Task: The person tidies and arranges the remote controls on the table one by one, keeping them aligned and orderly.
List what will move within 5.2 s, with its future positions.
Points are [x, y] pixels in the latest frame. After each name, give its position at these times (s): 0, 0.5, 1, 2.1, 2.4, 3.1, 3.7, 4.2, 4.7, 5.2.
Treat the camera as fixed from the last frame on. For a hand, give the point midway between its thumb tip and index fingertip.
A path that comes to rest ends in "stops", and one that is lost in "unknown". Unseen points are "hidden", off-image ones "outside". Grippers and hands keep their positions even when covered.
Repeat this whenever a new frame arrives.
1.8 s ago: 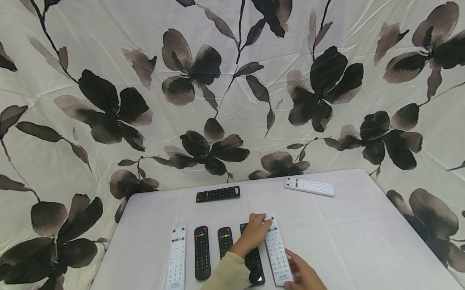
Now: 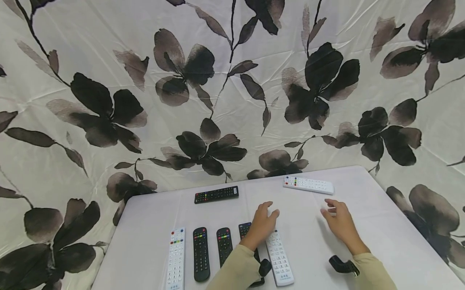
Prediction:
white remote control: [309, 185] [309, 185] [308, 184] [309, 191] [307, 193] [305, 198] [305, 215] [308, 233] [309, 247] [310, 252]
left hand: [268, 204] [269, 195] [267, 189] [275, 189] [277, 191] [272, 192] [269, 203] [272, 207] [282, 210] [287, 214]
right hand: [316, 204] [324, 189] [324, 183] [322, 189] [322, 190] [319, 200] [321, 223] [319, 246] unknown

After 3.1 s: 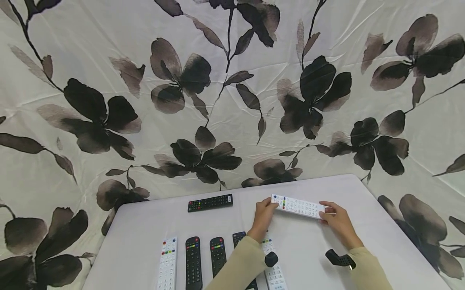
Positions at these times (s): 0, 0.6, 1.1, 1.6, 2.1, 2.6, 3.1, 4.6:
white remote control: [299, 207] [299, 226] [302, 244] [303, 261] [304, 265] [304, 264] [291, 254] [291, 254]
left hand: [267, 199] [263, 211] [266, 215] [276, 218] [281, 222] [280, 221] [248, 205] [185, 205]
right hand: [312, 208] [314, 232] [312, 254] unknown

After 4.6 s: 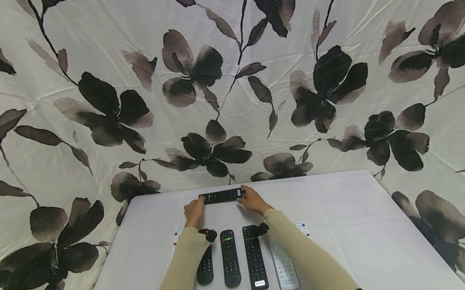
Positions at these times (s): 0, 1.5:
black remote control with white label: [222, 196] [324, 230]
left hand: [195, 198] [288, 203]
right hand: [234, 191] [334, 242]

